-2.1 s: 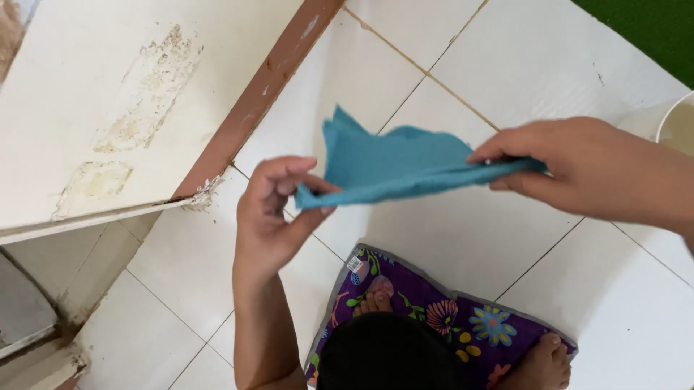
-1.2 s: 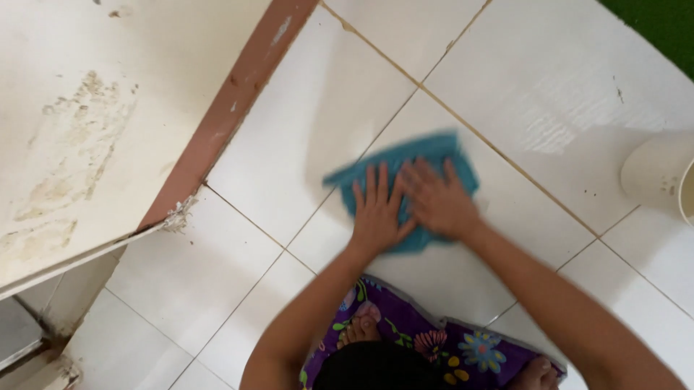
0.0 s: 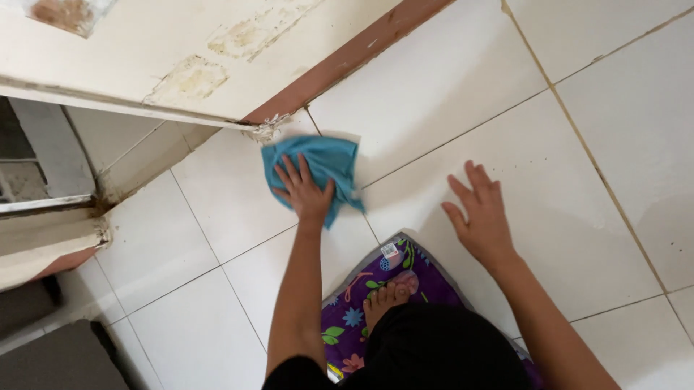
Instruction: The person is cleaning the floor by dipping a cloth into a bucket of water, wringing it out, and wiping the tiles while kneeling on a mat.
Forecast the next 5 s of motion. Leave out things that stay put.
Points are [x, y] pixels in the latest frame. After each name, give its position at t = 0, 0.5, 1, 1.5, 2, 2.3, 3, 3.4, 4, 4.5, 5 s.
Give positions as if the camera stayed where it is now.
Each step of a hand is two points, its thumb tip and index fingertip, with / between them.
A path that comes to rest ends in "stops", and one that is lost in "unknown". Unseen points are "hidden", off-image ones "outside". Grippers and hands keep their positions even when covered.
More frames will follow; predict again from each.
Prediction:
teal cleaning cloth: [314, 175] [455, 177] [481, 182] outside [482, 76] outside outside outside outside [576, 240] [575, 263]
white plastic water dipper with long handle: outside outside outside outside outside outside outside outside outside [630, 300] [640, 312]
left hand: [334, 183]/[300, 155] [473, 222]/[476, 170] [434, 181]/[422, 148] [453, 182]/[434, 144] [431, 172]/[410, 142] [438, 171]/[419, 139] [445, 168]/[426, 135] [449, 176]/[428, 140] [684, 263]/outside [590, 275]/[588, 268] [565, 275]/[598, 263]
right hand: [445, 204]/[448, 178] [475, 182]/[481, 156] [448, 199]/[444, 171] outside [450, 98]/[444, 72] outside outside unknown

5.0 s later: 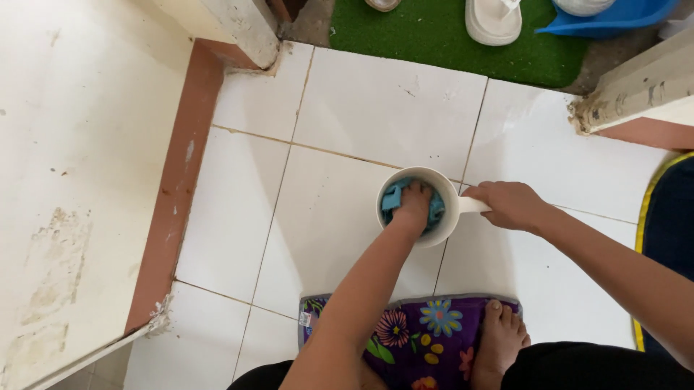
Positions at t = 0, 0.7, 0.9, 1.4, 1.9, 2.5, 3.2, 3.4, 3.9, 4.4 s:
teal cleaning cloth: [410, 204] [437, 167] [430, 158] [449, 170] [425, 157] [439, 187] [520, 79] [555, 58] [501, 127] hidden
white plastic water dipper with long handle: [419, 207] [439, 166] [439, 166] [439, 166] [439, 166] [439, 166] [442, 160] [433, 165] [301, 214] [257, 228]
left hand: [419, 214]/[426, 190] [443, 180]/[440, 178] [434, 171]/[436, 175] [447, 175]/[455, 142] [445, 148]/[404, 143] [422, 148]/[438, 151] [413, 161]/[393, 144] [396, 154]/[400, 148] [292, 190]/[306, 181] [255, 215]/[264, 198]
right hand: [484, 213]/[466, 199] [477, 162]/[469, 143] [439, 167]/[438, 168] [461, 117]/[431, 135] [437, 129]/[427, 146] [416, 156]/[434, 167] [515, 207]/[508, 197] [501, 309]/[507, 302] [500, 314]/[504, 301] unknown

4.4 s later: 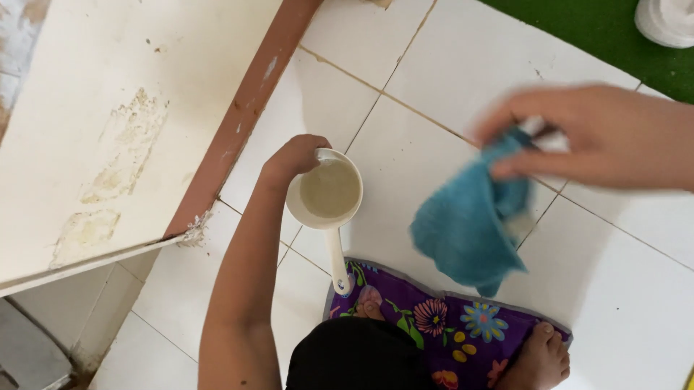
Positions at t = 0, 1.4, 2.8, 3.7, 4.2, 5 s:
teal cleaning cloth: hidden [494, 250] outside outside [631, 161] [583, 103]
left hand: [317, 170]/[331, 154] [465, 122]/[449, 91] stops

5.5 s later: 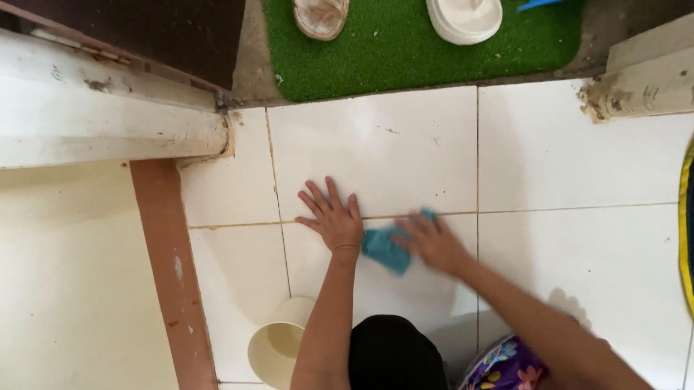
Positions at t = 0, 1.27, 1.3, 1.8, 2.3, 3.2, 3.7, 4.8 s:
teal cleaning cloth: [396, 244] [560, 46] [549, 58] [409, 208] [438, 227] [530, 288] [458, 232] [457, 230]
white plastic water dipper with long handle: [282, 347] [282, 347] [282, 347] [282, 347] [282, 347] [445, 272] [472, 247] [473, 257]
left hand: [351, 195]/[327, 178] [352, 197]/[326, 179] [351, 197]/[325, 179] [349, 212]/[320, 190] [274, 369]/[254, 349] [405, 273]/[408, 258] [430, 249]/[427, 235] [473, 258]/[469, 250]
right hand: [414, 236]/[397, 225] [575, 94]/[532, 65] [564, 120]/[518, 96] [430, 235]/[411, 224] unknown

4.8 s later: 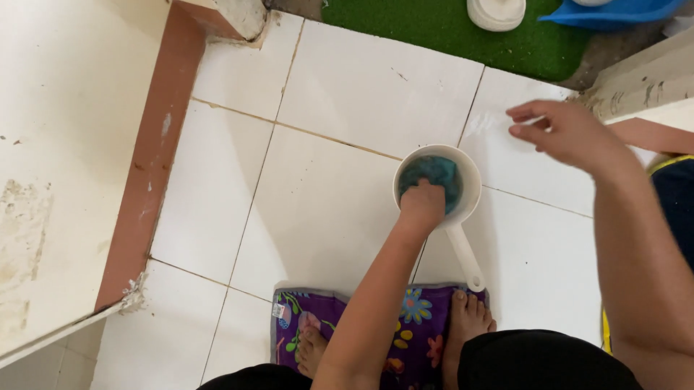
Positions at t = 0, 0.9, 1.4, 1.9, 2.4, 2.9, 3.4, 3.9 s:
teal cleaning cloth: [430, 182] [428, 186] [431, 183] [431, 182] [429, 183] [446, 198] [431, 185] [439, 187]
left hand: [435, 210]/[435, 206] [431, 205]/[437, 197] [431, 205]/[436, 195] [433, 202]/[438, 199] [401, 181]/[402, 159] [415, 203]/[422, 187] [414, 168]/[419, 162] [403, 152]/[420, 157]
right hand: [514, 132]/[508, 118] [547, 151]/[550, 149] [598, 32]/[585, 35] [503, 126]/[499, 127] [419, 215]/[422, 205] [468, 199]/[454, 192] [415, 211]/[421, 190] [446, 194]/[448, 181]

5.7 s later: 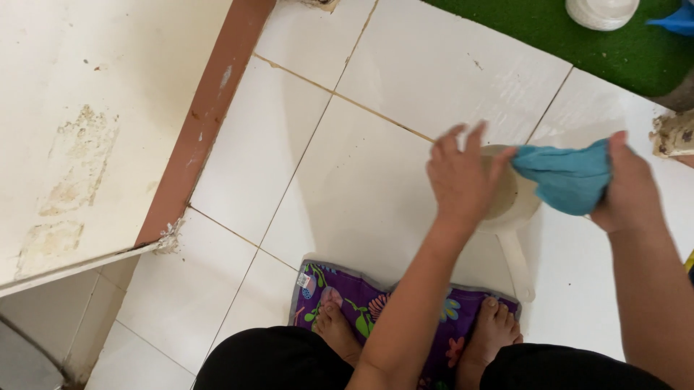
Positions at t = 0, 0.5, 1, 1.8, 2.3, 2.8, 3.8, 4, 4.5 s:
teal cleaning cloth: [566, 175] [569, 175] [572, 174] [514, 172] [490, 173] [582, 176] [584, 144] [494, 166] [468, 174]
white plastic water dipper with long handle: [501, 188] [461, 157] [330, 84] [309, 73] stops
left hand: [509, 152]/[481, 127] [422, 140]/[419, 136] [303, 105]/[303, 105] [503, 155]/[479, 135] [487, 191]/[477, 165] [586, 181]/[578, 157] [537, 214]/[548, 167] [438, 142]/[435, 144] [436, 174]/[425, 171]

